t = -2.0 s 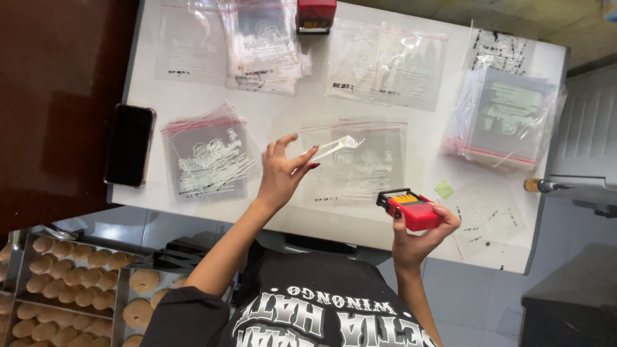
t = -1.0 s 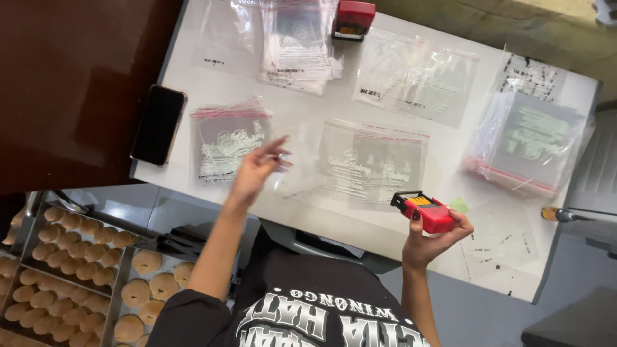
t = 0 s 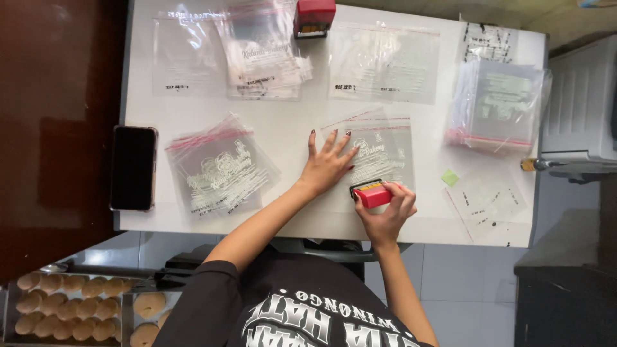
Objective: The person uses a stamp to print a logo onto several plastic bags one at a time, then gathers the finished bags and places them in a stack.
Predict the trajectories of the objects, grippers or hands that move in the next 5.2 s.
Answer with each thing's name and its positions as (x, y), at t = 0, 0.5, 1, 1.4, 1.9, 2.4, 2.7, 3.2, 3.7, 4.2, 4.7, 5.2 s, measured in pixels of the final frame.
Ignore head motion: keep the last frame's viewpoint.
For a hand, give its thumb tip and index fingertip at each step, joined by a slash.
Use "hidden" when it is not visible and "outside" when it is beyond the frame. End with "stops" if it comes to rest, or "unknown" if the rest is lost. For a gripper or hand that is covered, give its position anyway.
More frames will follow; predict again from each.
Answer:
red self-inking stamp: (370, 194) (386, 191) (396, 202) (368, 191) (413, 209) (387, 200) (368, 192) (398, 205) (405, 202) (365, 185) (409, 205) (408, 201)
clear printed plastic bag: (359, 156) (354, 158) (265, 142) (233, 162) (228, 159) hidden hidden hidden hidden hidden hidden hidden
clear printed plastic bag: hidden hidden (376, 157) (376, 157) (367, 161) (272, 143) (235, 166) (232, 166) hidden hidden hidden hidden
clear printed plastic bag: hidden hidden hidden hidden hidden (376, 158) (376, 158) (371, 161) (308, 152) (237, 172) (232, 175) hidden
clear printed plastic bag: hidden hidden hidden hidden hidden hidden hidden hidden (377, 156) (377, 156) (379, 157) (265, 163)
left hand: (350, 166)/(356, 151) (350, 163)/(352, 151) (264, 158)/(263, 146) (227, 172)/(225, 150) (360, 155)/(360, 142) (256, 150)/(256, 136) (213, 175)/(210, 152) (365, 168)/(368, 150) (296, 157)/(301, 141) (242, 168)/(241, 148) (368, 157)/(371, 142) (246, 173)/(252, 157)
right hand: (354, 196)/(384, 185) (371, 193)/(404, 183) (381, 201)/(416, 195) (352, 192)/(381, 182) (396, 203)/(432, 202) (368, 197)/(402, 192) (351, 192)/(381, 183) (379, 203)/(415, 198) (390, 196)/(427, 196) (348, 184)/(378, 173) (394, 200)/(429, 201) (397, 197)/(432, 197)

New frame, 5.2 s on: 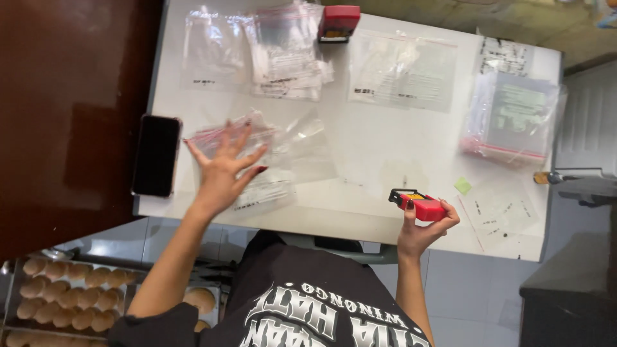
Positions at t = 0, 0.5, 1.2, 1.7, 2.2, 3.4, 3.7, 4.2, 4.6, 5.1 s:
red self-inking stamp: (419, 205) (387, 188) (397, 191) stops
clear printed plastic bag: (284, 154) (247, 168) hidden hidden hidden hidden hidden hidden hidden hidden
loose pile of printed plastic bags: (245, 169) (233, 165) (230, 167) (238, 170) (236, 173) (241, 167) stops
left hand: (262, 165)/(269, 151) (223, 169)/(206, 144) (223, 181)/(198, 165) (227, 180)/(203, 161) (264, 179)/(251, 155) (219, 174)/(198, 160) (203, 189)/(183, 178) (216, 209)/(216, 213) (215, 217)/(187, 219) (247, 213)/(217, 211)
right hand: (409, 201)/(443, 203) (371, 187)/(402, 179) (253, 208)/(270, 166) (282, 164)/(294, 141) (281, 146)/(282, 138) (286, 183)/(292, 159) (298, 187)/(304, 162) (328, 212)/(331, 188) (490, 181)/(502, 171) (491, 170)/(501, 135)

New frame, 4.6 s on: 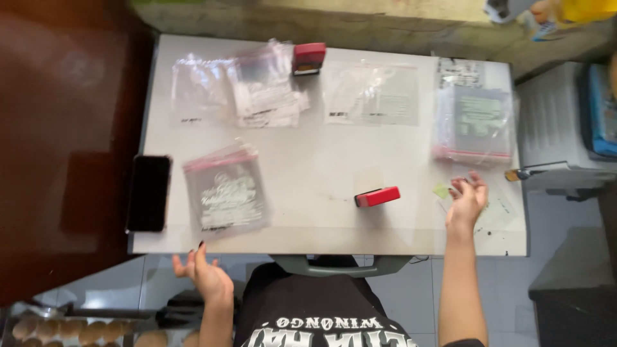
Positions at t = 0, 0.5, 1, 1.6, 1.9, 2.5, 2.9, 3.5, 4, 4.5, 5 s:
left hand: (203, 249)/(176, 254) (233, 241)/(203, 242) (245, 246)/(223, 244) (263, 257)/(244, 251) (273, 257)/(256, 248) (270, 253)/(256, 240) (268, 253)/(254, 242) (268, 253)/(255, 242) (270, 251)/(259, 238) (264, 255)/(253, 243) (252, 256)/(243, 245)
right hand: (463, 184)/(472, 173) (465, 173)/(467, 139) (484, 159)/(477, 143) (490, 168)/(481, 160) (479, 179)/(486, 149) (473, 179)/(485, 153) (484, 176)/(478, 165) (490, 165)/(480, 155) (482, 176)/(482, 163) (474, 176)/(473, 160) (494, 182)/(487, 169)

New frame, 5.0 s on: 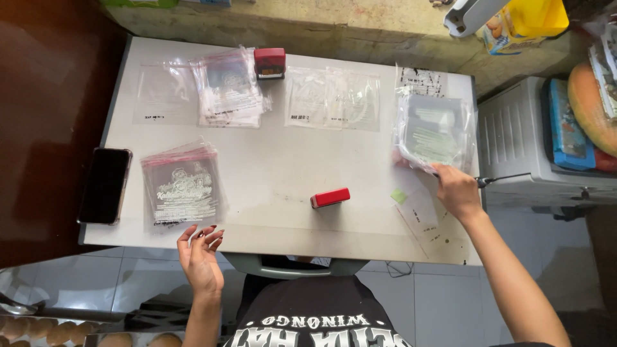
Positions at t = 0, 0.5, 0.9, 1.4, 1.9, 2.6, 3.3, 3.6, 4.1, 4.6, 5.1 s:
red self-inking stamp: (330, 198) (330, 198) (330, 198) (330, 198) (330, 198) (330, 198) (359, 196) (366, 198) (322, 203) (294, 204) (333, 206)
bundle of pink-edged plastic bags: (434, 140) (449, 204) (325, 225) (275, 204) (275, 192) (273, 217) (294, 193) (313, 192) (301, 185) stops
clear printed plastic bag: hidden hidden hidden hidden hidden hidden hidden hidden (298, 189) (296, 187) (246, 173)
left hand: (202, 237)/(194, 227) (307, 215)/(311, 186) (311, 223)/(306, 225) (243, 201)/(246, 200) (235, 195)/(243, 192) (256, 218)/(257, 218) (277, 190)/(279, 186) (292, 194)/(287, 173) (281, 186)/(282, 166) (281, 189)/(283, 171) (242, 180)/(246, 167)
right hand: (444, 177)/(436, 164) (489, 209)/(469, 186) (364, 198)/(344, 172) (329, 220)/(312, 199) (280, 240)/(296, 208) (250, 240)/(234, 226) (350, 196)/(367, 185) (353, 195)/(375, 188) (313, 203)/(334, 196) (278, 207)/(291, 198) (326, 203)/(345, 201)

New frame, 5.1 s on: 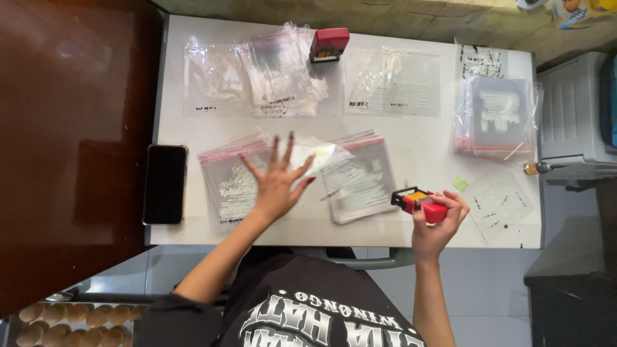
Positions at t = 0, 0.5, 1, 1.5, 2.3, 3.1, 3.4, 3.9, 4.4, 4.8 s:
red self-inking stamp: (420, 205) (361, 204) (356, 203) (416, 211) (392, 209) (355, 210) (352, 200) (416, 209) (406, 210) (355, 205)
clear printed plastic bag: (318, 169) (244, 174) (247, 179) (247, 179) hidden hidden hidden hidden hidden hidden
clear printed plastic bag: hidden (356, 175) (356, 175) (356, 180) (278, 161) (240, 179) (245, 177) (245, 177) hidden hidden
clear printed plastic bag: hidden hidden hidden hidden (354, 175) (354, 175) (354, 175) (358, 177) (321, 169) (250, 173)
left hand: (313, 176)/(313, 161) (232, 189)/(234, 171) (243, 173)/(243, 151) (347, 184)/(348, 169) (271, 165)/(274, 154) (228, 183)/(230, 173) (235, 174)/(233, 161) (348, 183)/(347, 166) (322, 172)/(319, 160) (240, 183)/(235, 168)
right hand: (413, 203)/(434, 200) (359, 204)/(379, 194) (344, 205)/(358, 197) (407, 205)/(429, 205) (389, 204)/(413, 203) (354, 207)/(377, 202) (339, 199)/(357, 193) (410, 201)/(436, 202) (398, 208)/(421, 206) (339, 206)/(356, 197)

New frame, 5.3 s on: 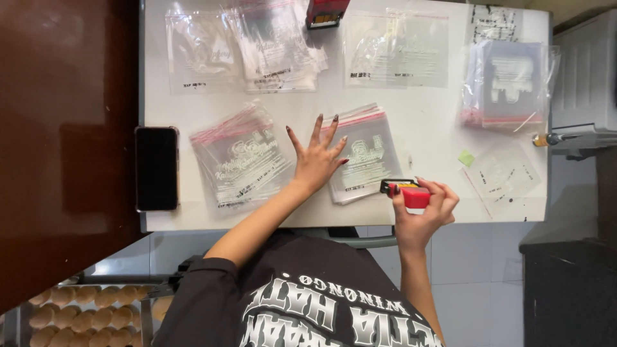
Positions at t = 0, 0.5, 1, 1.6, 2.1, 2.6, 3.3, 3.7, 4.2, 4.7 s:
red self-inking stamp: (407, 193) (394, 196) (355, 187) (416, 202) (360, 191) (368, 199) (365, 197) (356, 193) (402, 203) (363, 197)
clear printed plastic bag: (357, 158) (307, 150) (259, 156) (250, 155) hidden hidden hidden hidden hidden hidden
clear printed plastic bag: hidden (359, 156) (359, 156) (354, 157) (258, 159) (244, 163) hidden hidden hidden hidden
clear printed plastic bag: hidden hidden hidden hidden (354, 161) (354, 161) (271, 160) (258, 160) (245, 164) hidden
clear printed plastic bag: hidden hidden hidden hidden hidden hidden (358, 162) (358, 162) (352, 162) (255, 163)
left hand: (345, 159)/(345, 141) (303, 154)/(302, 141) (265, 159)/(255, 139) (343, 159)/(341, 148) (236, 162)/(233, 154) (333, 166)/(328, 139) (252, 157)/(255, 150) (276, 152)/(270, 128) (337, 167)/(338, 154) (234, 172)/(233, 157)
right hand: (392, 186)/(419, 181) (379, 191)/(404, 185) (333, 188)/(351, 176) (401, 194)/(432, 186) (339, 191)/(357, 179) (352, 199)/(374, 191) (347, 197)/(370, 189) (338, 192)/(356, 185) (389, 196)/(416, 194) (347, 196)/(370, 189)

